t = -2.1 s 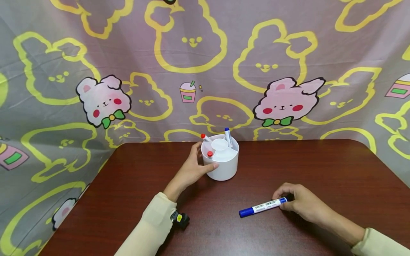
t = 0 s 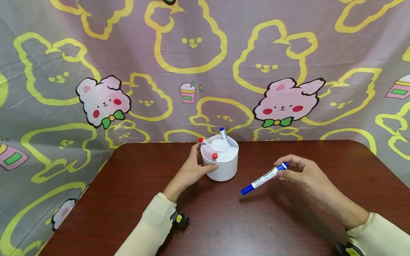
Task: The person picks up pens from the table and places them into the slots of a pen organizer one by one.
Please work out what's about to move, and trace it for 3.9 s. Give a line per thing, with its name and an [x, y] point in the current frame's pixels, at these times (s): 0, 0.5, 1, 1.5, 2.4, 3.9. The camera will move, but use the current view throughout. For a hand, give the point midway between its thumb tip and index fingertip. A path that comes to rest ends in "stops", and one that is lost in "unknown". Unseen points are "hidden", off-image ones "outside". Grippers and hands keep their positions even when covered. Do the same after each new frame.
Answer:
blue-capped white marker: [265, 178] [264, 157] [258, 143] [250, 138] [235, 144] [234, 150]
right hand: [275, 170] [277, 146] [270, 131] [260, 124] [240, 129] [236, 140]

